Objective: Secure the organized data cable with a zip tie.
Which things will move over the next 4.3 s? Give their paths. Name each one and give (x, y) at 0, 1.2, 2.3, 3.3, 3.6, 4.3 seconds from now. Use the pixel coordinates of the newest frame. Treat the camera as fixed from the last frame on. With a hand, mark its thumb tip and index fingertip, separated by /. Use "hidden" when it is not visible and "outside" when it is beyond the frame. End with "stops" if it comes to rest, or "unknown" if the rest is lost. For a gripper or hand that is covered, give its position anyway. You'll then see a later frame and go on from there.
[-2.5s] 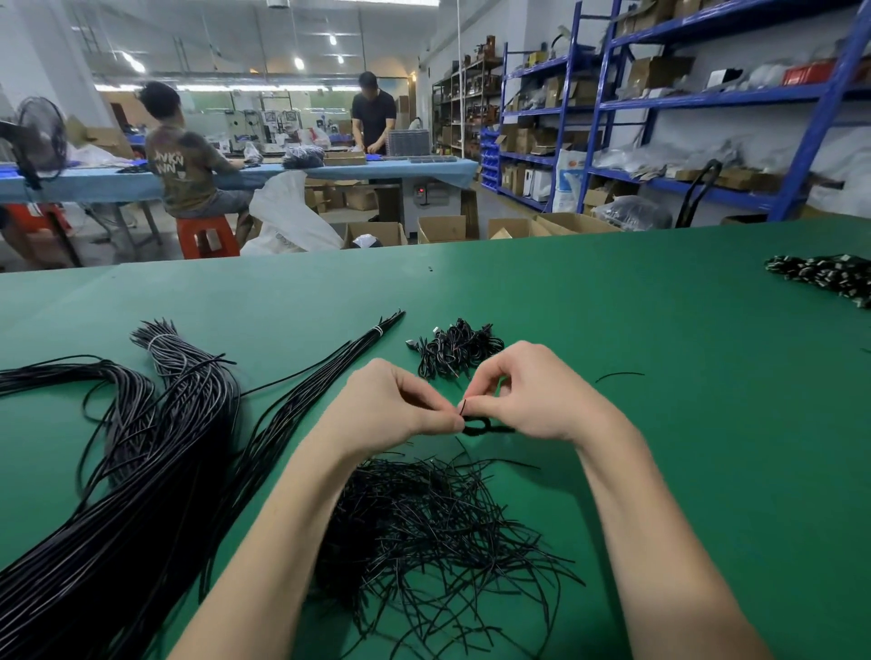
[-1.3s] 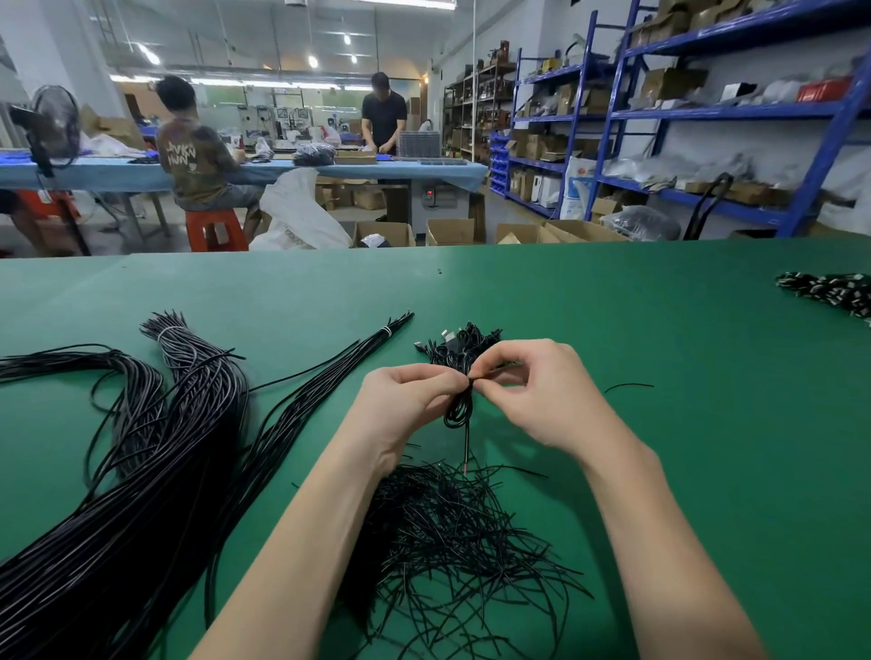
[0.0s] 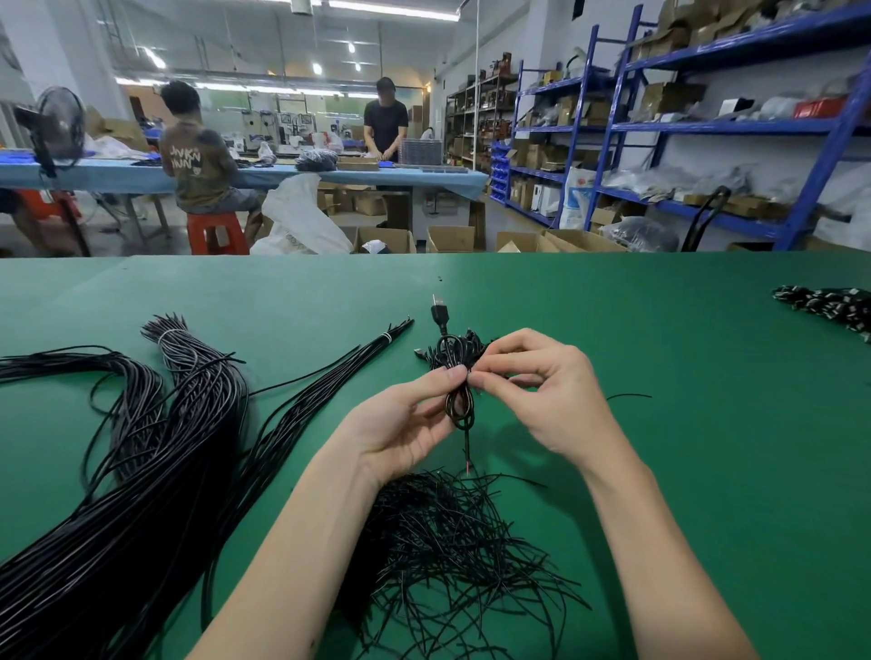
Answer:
black twist tie: (467, 374) (474, 384) (471, 392) (453, 370) (459, 384) (473, 377)
left hand: (466, 381)/(472, 374) (471, 385)/(475, 392) (470, 388)/(469, 396) (453, 370)/(456, 375) (454, 381)/(455, 379) (467, 377)/(468, 375)
right hand: (470, 376)/(468, 370) (479, 379)/(481, 382) (473, 399)/(469, 401) (457, 374)/(458, 370) (461, 387)/(459, 399) (467, 381)/(468, 390)

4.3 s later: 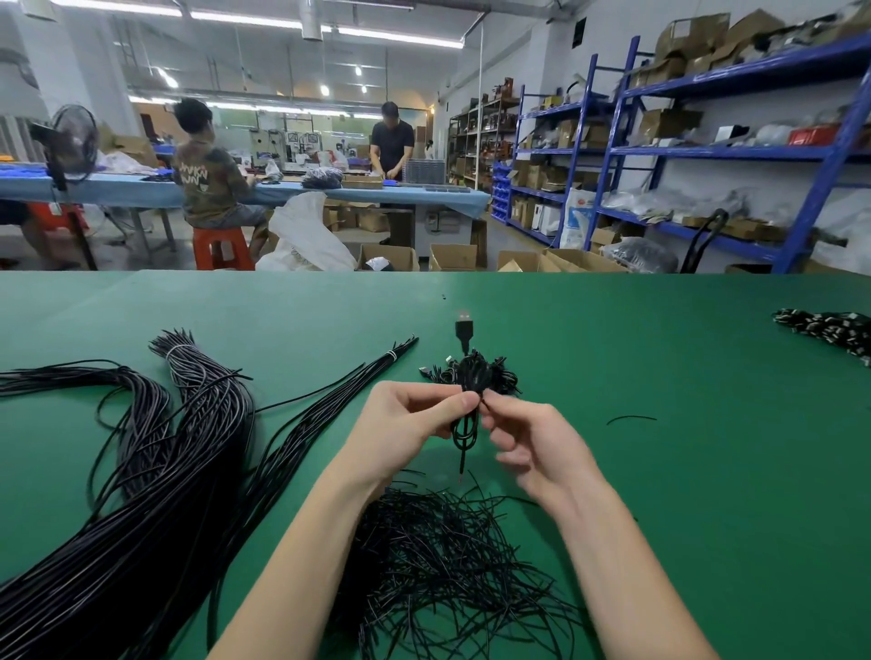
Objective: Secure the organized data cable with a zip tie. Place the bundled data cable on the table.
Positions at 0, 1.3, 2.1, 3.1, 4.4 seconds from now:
black USB data cable: (468, 401) (447, 392) (455, 397) (439, 361) hidden
black twist tie: (480, 397) (461, 388) (467, 391) (441, 362) hidden
left hand: (475, 398)/(476, 396) (455, 384)/(460, 388) (459, 392)/(471, 397) (434, 364)/(435, 358) (444, 436)/(446, 450)
right hand: (475, 402)/(475, 410) (471, 388)/(472, 388) (476, 388)/(474, 397) (503, 416)/(479, 452) (475, 440)/(472, 461)

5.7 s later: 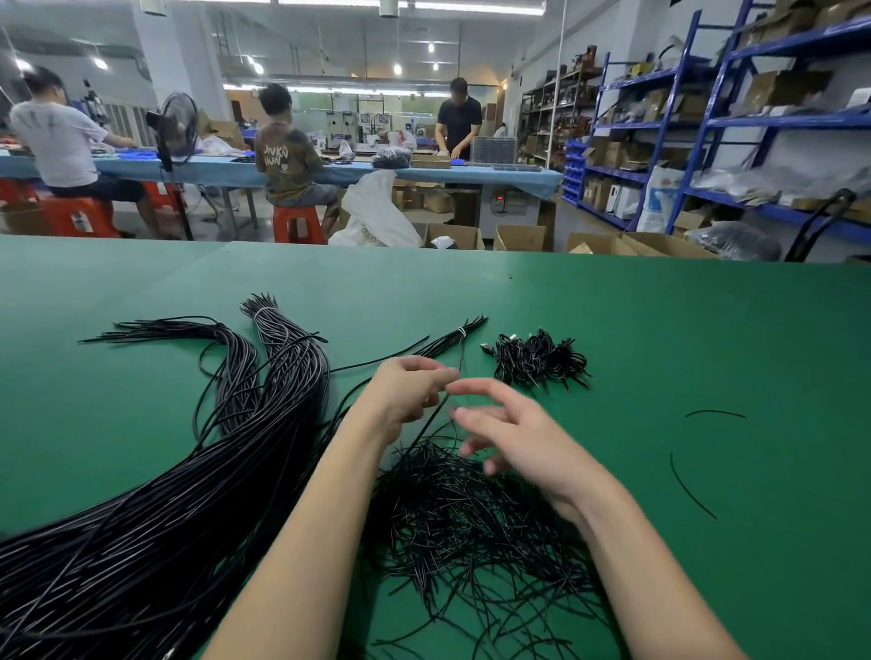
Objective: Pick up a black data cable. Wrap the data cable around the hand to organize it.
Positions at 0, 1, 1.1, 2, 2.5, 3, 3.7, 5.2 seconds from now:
black USB data cable: (430, 419) (496, 434) (490, 447) (498, 418) (543, 329) (524, 331) (492, 390) (464, 373)
left hand: (456, 376)/(448, 375) (421, 390)/(403, 368) (420, 392)/(401, 368) (494, 344)/(494, 373) (507, 316)/(509, 329) (505, 296)/(483, 322) (455, 298)/(511, 306) (447, 298)/(517, 314)
right hand: (454, 413)/(445, 392) (480, 382)/(467, 362) (468, 394)/(451, 376) (556, 340)/(553, 299) (613, 358)/(608, 360) (534, 344)/(524, 348) (528, 436)/(524, 449) (476, 408)/(513, 439)

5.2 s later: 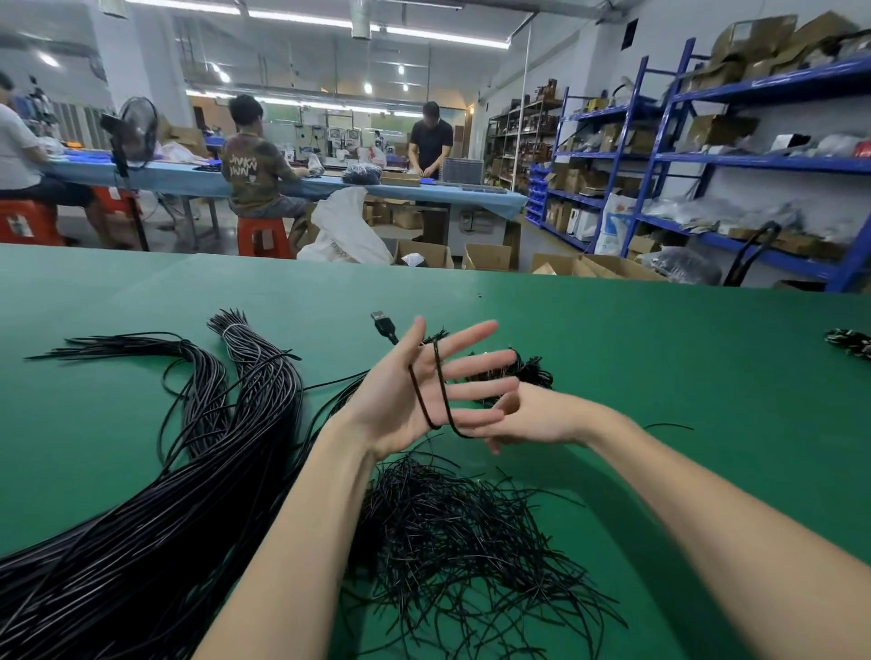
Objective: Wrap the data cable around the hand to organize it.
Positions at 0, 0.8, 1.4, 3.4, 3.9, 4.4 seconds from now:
black USB data cable: (442, 392) (422, 371) (449, 409) (501, 390) (496, 432) (449, 393)
left hand: (427, 319)/(492, 336) (389, 323)/(445, 317) (457, 340)/(519, 360) (518, 341)/(569, 389) (522, 385)/(558, 440) (429, 349)/(479, 365)
right hand: (454, 426)/(489, 455) (449, 380)/(455, 410) (506, 441)/(506, 448) unknown

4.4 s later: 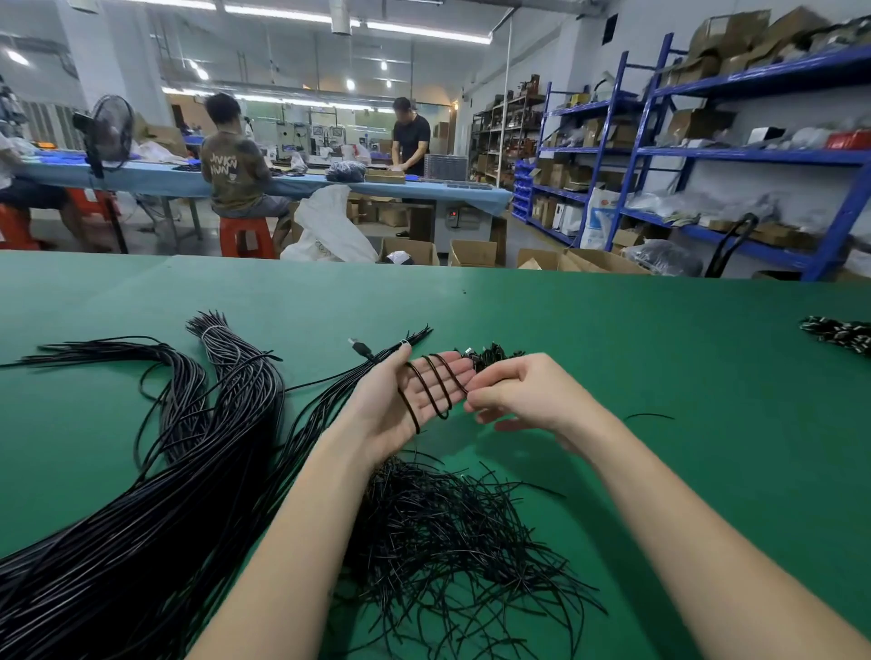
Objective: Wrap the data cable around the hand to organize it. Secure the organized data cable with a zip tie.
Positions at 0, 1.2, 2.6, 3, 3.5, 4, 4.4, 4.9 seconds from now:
black USB data cable: (430, 389) (460, 419) (488, 408) (482, 413) (482, 410) (482, 391) (476, 384) (483, 393)
left hand: (410, 346)/(460, 361) (498, 407)/(521, 410) (486, 402)/(501, 415) (482, 394)/(497, 412) (494, 394)/(515, 401) (487, 366)/(518, 397) (478, 384)/(492, 389) (487, 381)/(512, 400)
right hand: (470, 406)/(467, 396) (436, 371)/(436, 383) (466, 356)/(476, 372) (477, 380)/(472, 379) (479, 374)/(483, 363) (473, 344)/(480, 375) (473, 357)/(475, 369) (481, 355)/(488, 380)

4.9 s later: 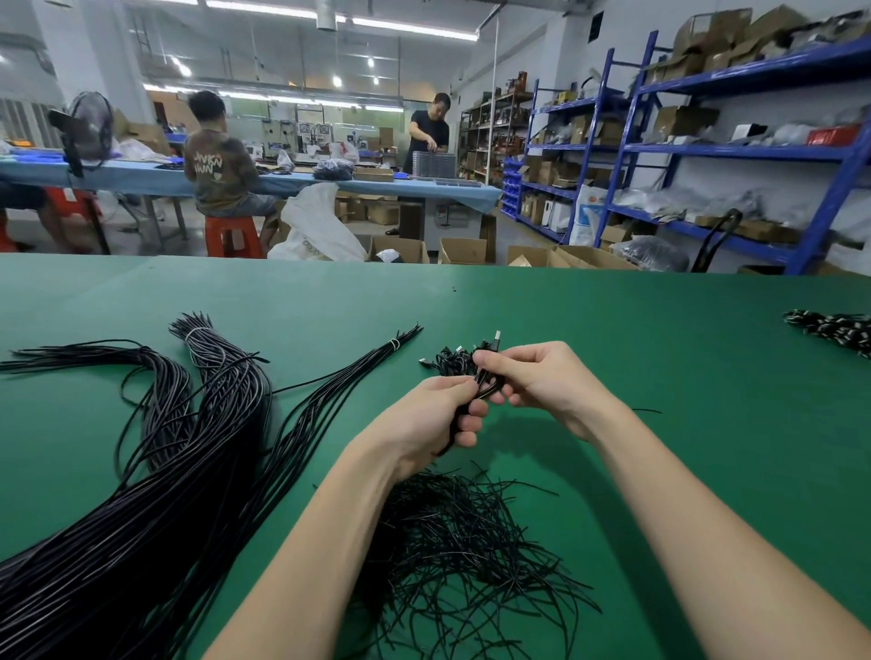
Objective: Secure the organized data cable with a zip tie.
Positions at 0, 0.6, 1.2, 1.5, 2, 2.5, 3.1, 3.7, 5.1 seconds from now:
black USB data cable: (474, 392) (445, 390) (443, 389) (462, 395) (462, 396) (454, 391) (446, 387) (497, 393) (501, 400)
black twist tie: hidden (467, 504) (486, 427) (485, 390) hidden hidden hidden hidden hidden
black twist tie: hidden hidden hidden hidden hidden (457, 482) (503, 423) (498, 396) (498, 407)
left hand: (477, 380)/(503, 399) (451, 375)/(469, 377) (447, 376)/(457, 382) (471, 386)/(478, 384) (466, 389)/(469, 386) (458, 386)/(460, 384) (452, 383)/(453, 382) (499, 394)/(499, 384) (496, 396)/(504, 397)
right hand: (471, 354)/(479, 379) (457, 504)/(469, 497) (485, 428)/(483, 433) (491, 395)/(486, 383) (484, 426)/(482, 424) (454, 483)/(469, 485) (497, 413)/(494, 414) (497, 394)/(490, 400) (498, 418)/(496, 407)

